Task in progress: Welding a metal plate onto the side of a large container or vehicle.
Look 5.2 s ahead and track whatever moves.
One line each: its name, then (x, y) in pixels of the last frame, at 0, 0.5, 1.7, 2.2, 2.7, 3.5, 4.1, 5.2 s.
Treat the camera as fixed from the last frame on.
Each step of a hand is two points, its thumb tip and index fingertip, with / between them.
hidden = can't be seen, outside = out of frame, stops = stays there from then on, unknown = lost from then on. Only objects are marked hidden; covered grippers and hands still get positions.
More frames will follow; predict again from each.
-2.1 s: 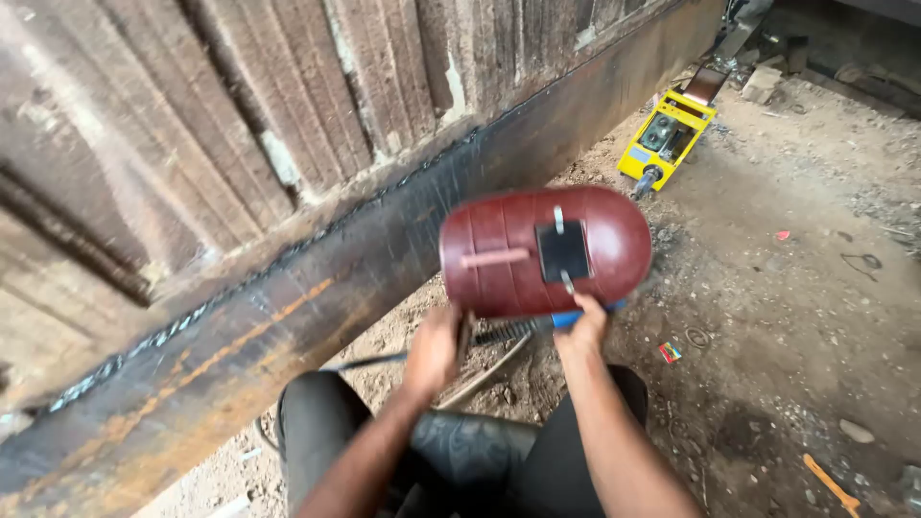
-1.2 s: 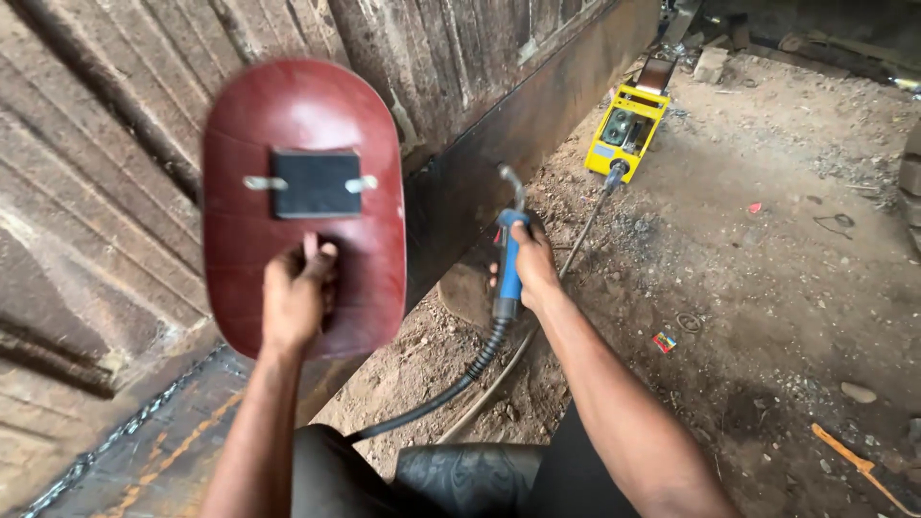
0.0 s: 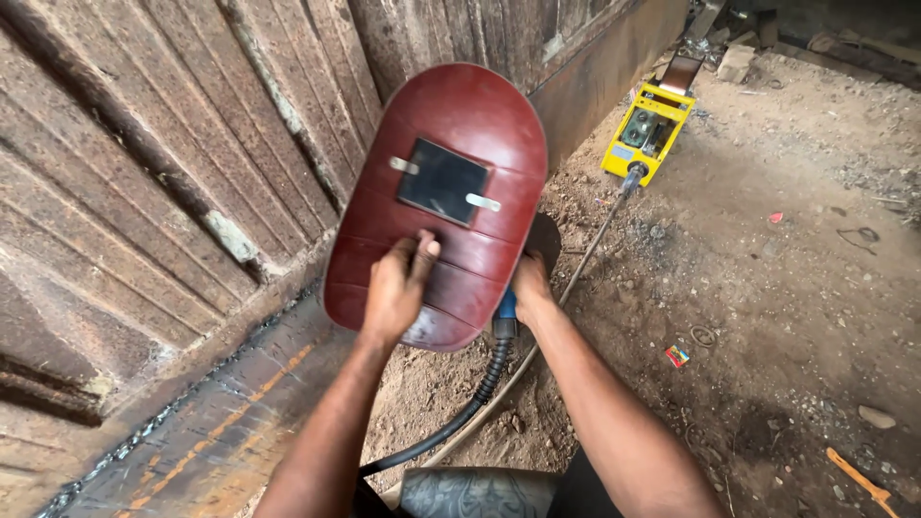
dark red handheld welding shield: (436, 209) (446, 205) (449, 208) (451, 208) (450, 211) stops
blue-handled welding torch: (508, 298) (509, 306) (511, 314) stops
left hand: (434, 240)/(424, 239) (444, 243)/(434, 238) (447, 244)/(440, 245) (448, 244)/(444, 253) (448, 249)/(444, 253) (450, 248)/(443, 266) (451, 251)/(444, 256) (449, 253)/(443, 253)
right hand: (505, 248)/(487, 248) (505, 240)/(487, 241) (503, 246)/(492, 244) (508, 242)/(494, 245) (508, 242)/(494, 243) (506, 243)/(494, 245) (512, 244)/(495, 244) (513, 239)/(509, 232)

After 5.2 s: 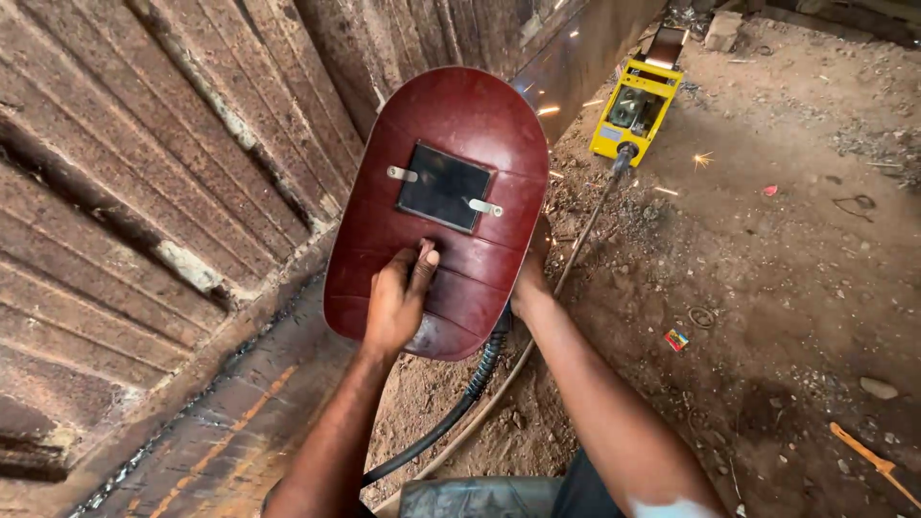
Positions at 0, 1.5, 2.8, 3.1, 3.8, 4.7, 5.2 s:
dark red handheld welding shield: (437, 213) (272, 153) (447, 192) stops
blue-handled welding torch: (505, 314) (501, 265) (511, 308) stops
left hand: (435, 251)/(430, 251) (313, 210)/(322, 230) (435, 241)/(436, 263) stops
right hand: (501, 230)/(497, 223) (510, 227)/(491, 235) stops

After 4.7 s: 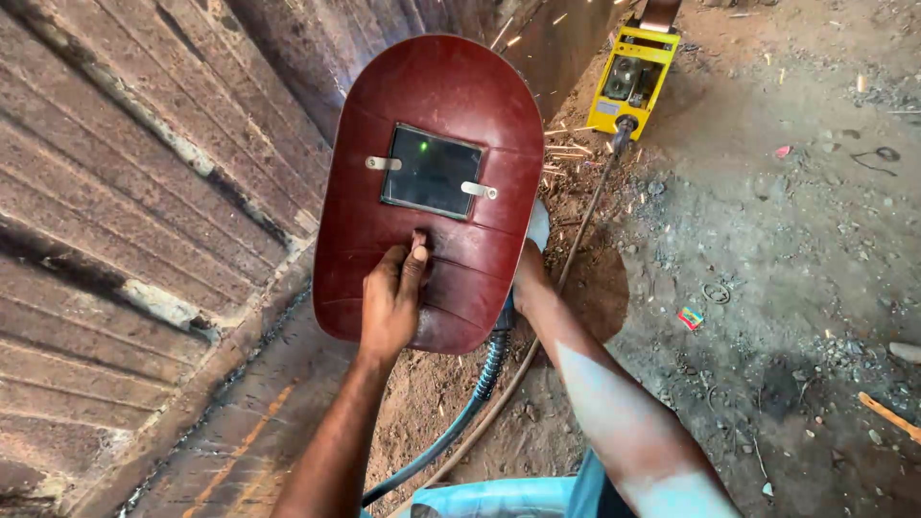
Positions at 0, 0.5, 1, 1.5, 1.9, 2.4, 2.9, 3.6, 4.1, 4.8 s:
dark red handheld welding shield: (429, 194) (428, 194) (426, 195) (427, 197) (427, 197) (429, 201) (379, 404) (418, 460) (441, 466) (441, 465)
blue-handled welding torch: (508, 305) (507, 308) (507, 308) (508, 308) (508, 308) (510, 308) (551, 320) (554, 391) (574, 352) (569, 340)
left hand: (420, 247)/(424, 267) (420, 246)/(423, 270) (419, 248)/(424, 265) (418, 250)/(424, 269) (421, 248)/(424, 272) (422, 254)/(426, 269) (378, 436)/(396, 452) (411, 497)/(405, 475) (420, 499)/(419, 477) (420, 500)/(421, 475)
right hand: (496, 232)/(480, 239) (493, 234)/(480, 234) (503, 232)/(484, 232) (498, 234)/(483, 238) (500, 230)/(483, 230) (506, 231)/(488, 229) (554, 282)/(536, 292) (557, 363)/(551, 363) (555, 359)/(539, 358) (549, 347)/(536, 348)

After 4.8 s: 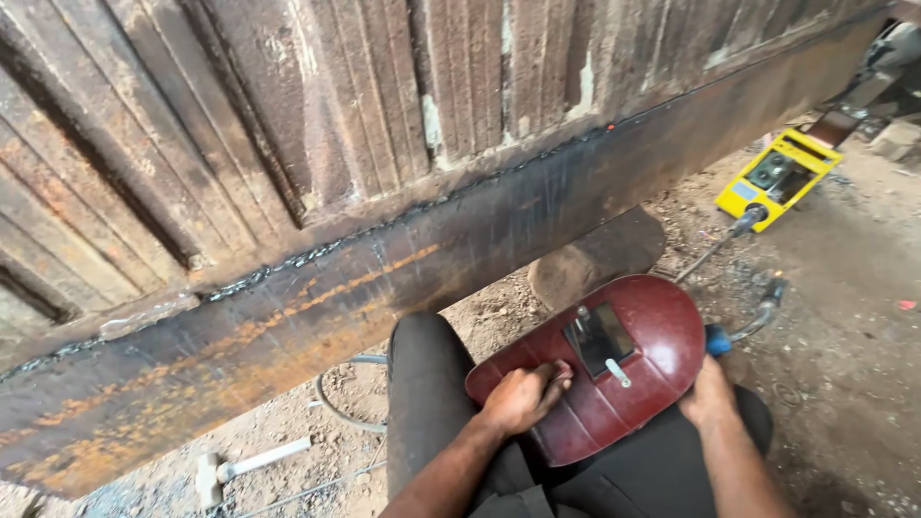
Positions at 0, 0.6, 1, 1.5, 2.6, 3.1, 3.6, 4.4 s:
dark red handheld welding shield: (593, 368) (594, 381) (598, 378) (571, 370) (616, 87) (621, 90) (640, 124) (598, 89)
blue-handled welding torch: (714, 342) (716, 358) (719, 362) (701, 347) (687, 245) (685, 243) (676, 246) (706, 238)
left hand: (564, 384)/(563, 369) (565, 395)/(565, 381) (570, 391)/(570, 380) (558, 380)/(551, 370) (607, 127)/(595, 156) (612, 131)/(599, 160) (634, 151)/(613, 170) (595, 134)/(585, 164)
right hand: (690, 339)/(673, 335) (694, 354)/(677, 350) (698, 359)/(680, 352) (689, 345)/(673, 339) (719, 212)/(693, 204) (715, 210)/(687, 205) (704, 211)/(680, 211) (744, 209)/(720, 202)

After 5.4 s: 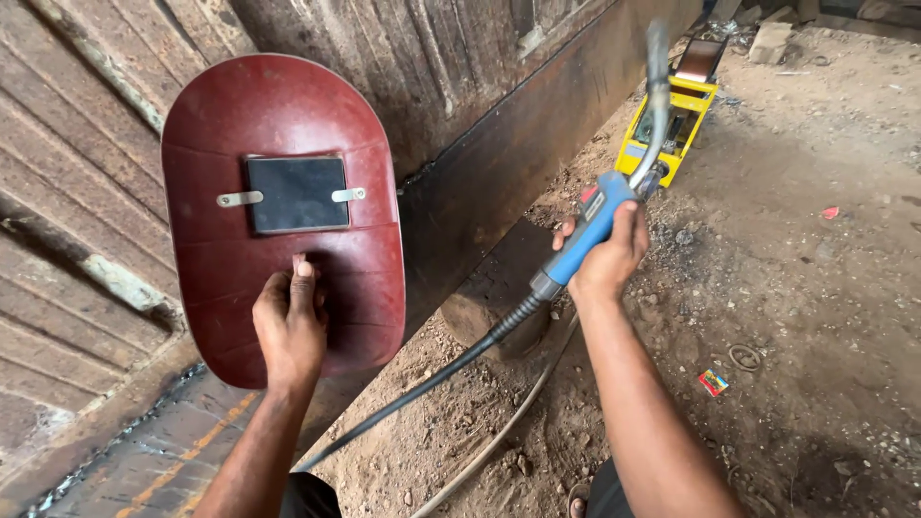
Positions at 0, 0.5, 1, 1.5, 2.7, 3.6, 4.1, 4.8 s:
dark red handheld welding shield: (286, 220) (293, 220) (286, 223) (289, 218) (339, 217) (424, 214) stops
blue-handled welding torch: (590, 230) (547, 246) (627, 238) (551, 252) (512, 280) (520, 302) (518, 308) (518, 301)
left hand: (304, 260)/(319, 285) (307, 260)/(321, 284) (304, 262)/(318, 285) (306, 261)/(316, 287) (341, 254)/(346, 276) (422, 250)/(416, 254) stops
right hand: (637, 201)/(612, 182) (563, 208)/(549, 196) (667, 208)/(650, 205) (573, 212)/(551, 208) (519, 236)/(497, 246) (516, 244)/(497, 241) stops

